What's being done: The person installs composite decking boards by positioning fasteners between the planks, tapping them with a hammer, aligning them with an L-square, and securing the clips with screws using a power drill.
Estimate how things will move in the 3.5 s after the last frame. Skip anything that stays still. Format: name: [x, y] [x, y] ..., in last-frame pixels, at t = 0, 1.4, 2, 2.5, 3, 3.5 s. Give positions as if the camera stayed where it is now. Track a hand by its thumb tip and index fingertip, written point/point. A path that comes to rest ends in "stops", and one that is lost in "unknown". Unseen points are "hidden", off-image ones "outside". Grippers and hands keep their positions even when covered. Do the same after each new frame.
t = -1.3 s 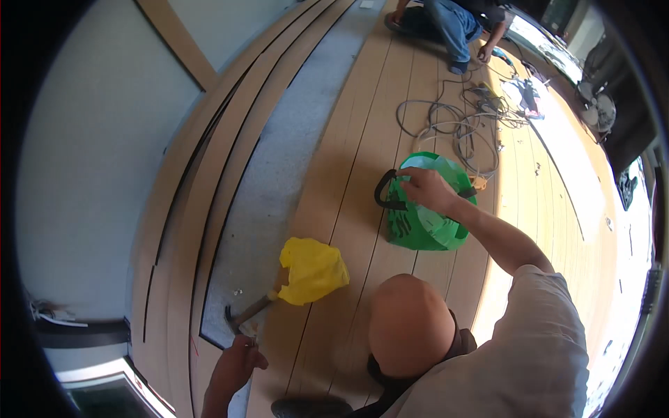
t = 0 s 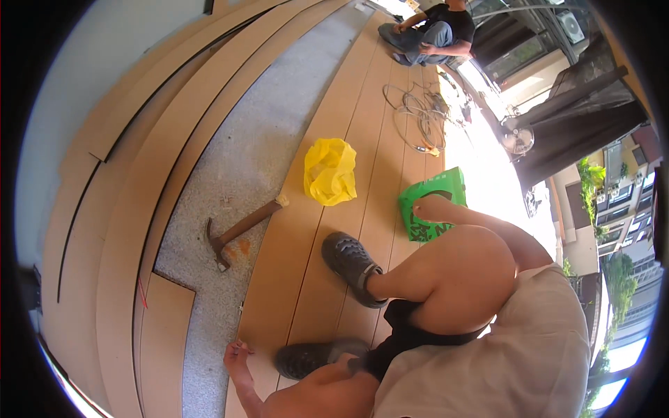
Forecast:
green tote bag: [434, 203] [460, 167] stops
yellow plastic bag: [330, 171] [330, 171] [328, 168] [326, 184] [332, 196] [331, 196]
left hand: [242, 346]/[241, 347] [260, 365]/[258, 363] [259, 372]/[258, 366] [262, 363]/[263, 365] [259, 365]/[258, 364] [260, 363]/[259, 362]
right hand: [414, 230]/[414, 230] [353, 189]/[349, 182] [354, 155]/[357, 144] [337, 180]/[334, 166] [336, 217]/[323, 201] [333, 215]/[323, 199]

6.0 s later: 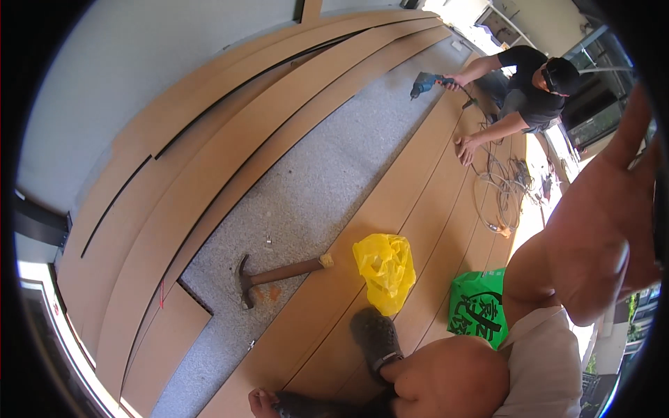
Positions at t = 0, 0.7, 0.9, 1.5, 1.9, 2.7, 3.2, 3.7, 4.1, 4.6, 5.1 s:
blue corded power drill: [425, 83] [425, 83] [321, 152] [285, 207] [280, 305] [286, 378] [282, 365] [282, 358] [281, 354] [267, 350] [271, 334]
small metal screws: hidden hidden hidden [272, 408] [252, 387] [257, 365] [254, 369] [253, 367] [261, 363] [263, 356] [264, 355]
left hand: [260, 393]/[261, 392] [255, 406]/[255, 402] [261, 408]/[261, 405] [279, 405]/[279, 404] [259, 383]/[257, 384] [252, 367]/[255, 366] [247, 370]/[247, 368] [247, 369]/[248, 369] [252, 364]/[255, 364] [260, 348]/[266, 346] [260, 346]/[266, 340]
right hand: [605, 211]/[640, 161] [399, 182]/[397, 166] [367, 159]/[357, 139] [366, 171]/[372, 160] [411, 246]/[400, 239] [350, 393]/[330, 340] [328, 388]/[308, 330] [338, 382]/[312, 321] [330, 373]/[305, 319] [316, 358]/[275, 331] [272, 347]/[235, 331]

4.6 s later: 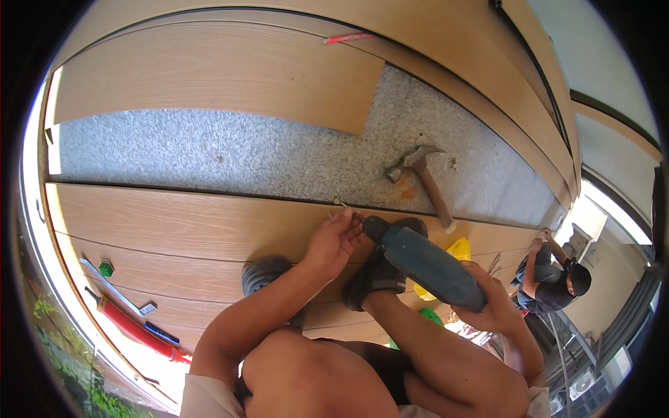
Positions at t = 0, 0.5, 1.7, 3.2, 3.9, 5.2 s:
blue corded power drill: [430, 265] [423, 243] [362, 197] [351, 217] [348, 213] [474, 267]
left hand: [344, 210]/[352, 215] [343, 207]/[357, 211] [465, 254]/[470, 208] [427, 273]/[432, 266] [417, 267]/[418, 265] [273, 244]/[277, 224]
right hand: [455, 312]/[459, 265] [472, 288]/[461, 238] [471, 269]/[457, 227] [448, 312]/[430, 272] [429, 311]/[422, 274] [482, 291]/[470, 284]

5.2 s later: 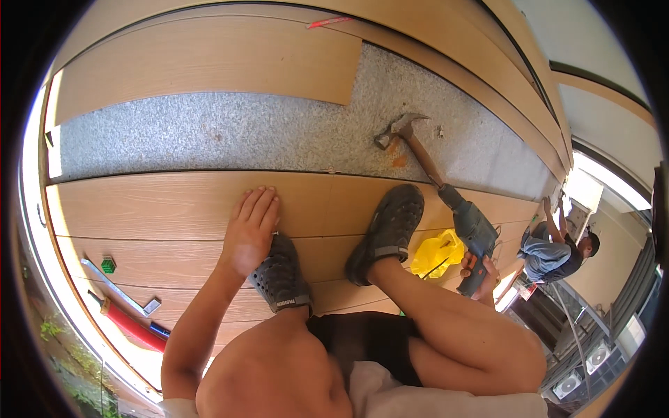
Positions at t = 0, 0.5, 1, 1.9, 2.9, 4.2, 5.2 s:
blue corded power drill: [474, 228] [443, 247] [428, 236] hidden hidden [424, 248] [424, 248]
claw hammer with wooden handle: [417, 149] [417, 149] [417, 149] [406, 128] [115, 112] [362, 148] [364, 152]
small metal screws: hidden [241, 224] [218, 252] hidden hidden hidden hidden
left hand: [272, 220]/[275, 199] [241, 213]/[243, 193] [212, 243]/[199, 222] [151, 294]/[137, 283] [136, 224]/[119, 206] [135, 233]/[120, 213] [129, 246]/[118, 229]
right hand: [486, 255]/[472, 250] [450, 265]/[439, 261] [441, 229]/[453, 220] [400, 117]/[399, 106] [102, 121]/[107, 112] [328, 131]/[329, 122] [436, 201]/[431, 196]

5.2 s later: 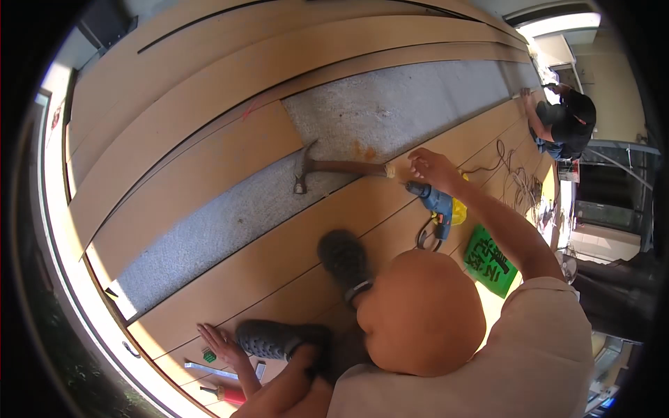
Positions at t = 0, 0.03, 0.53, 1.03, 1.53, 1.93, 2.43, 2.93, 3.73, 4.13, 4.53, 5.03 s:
green tote bag: [490, 260] [490, 260] [501, 255] [500, 261] [481, 252] [470, 264] [478, 260] stops
left hand: [219, 332]/[204, 323] [220, 332]/[206, 322] [209, 335]/[198, 324] [201, 353]/[191, 343] [204, 302]/[199, 292] [220, 280]/[216, 274] [226, 282]/[224, 280] [220, 309]/[221, 308] [219, 318]/[217, 318] [230, 301]/[220, 292] [234, 301]/[226, 292] [216, 252]/[215, 243]
right hand: [414, 162]/[410, 160] [428, 169]/[425, 169] [470, 239]/[469, 237] [505, 265]/[514, 268] [447, 255]/[457, 248] [453, 265]/[452, 268] [445, 214]/[448, 202] [447, 217]/[450, 215] [392, 296]/[381, 296] [385, 275]/[379, 273] [410, 337]/[405, 335] [458, 309]/[457, 307]

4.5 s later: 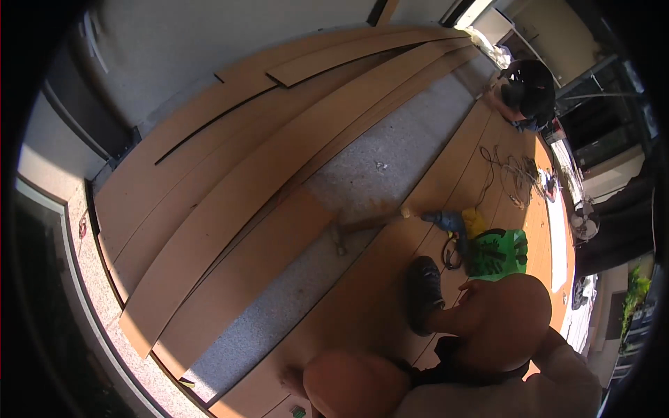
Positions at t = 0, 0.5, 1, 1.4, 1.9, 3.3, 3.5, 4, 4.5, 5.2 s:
small metal decking clip: hidden hidden [525, 220] [525, 220] [526, 208] [430, 290] [346, 323] [277, 363] [259, 368] [229, 381]
left hand: [306, 364]/[296, 359] [280, 327]/[276, 320] [433, 190]/[431, 190] [484, 220]/[483, 216] [491, 222]/[492, 219] [346, 327]/[349, 318] [325, 339]/[328, 333] [278, 364]/[283, 364] [257, 376]/[265, 375] [275, 372]/[263, 372]
right hand: [467, 335]/[462, 336] [501, 301]/[499, 301] [516, 247]/[515, 246] [526, 216]/[527, 214] [527, 209]/[527, 210] [427, 296]/[428, 285] [347, 340]/[349, 326] [279, 361]/[276, 359] [264, 361]/[258, 358] [227, 378]/[229, 377]

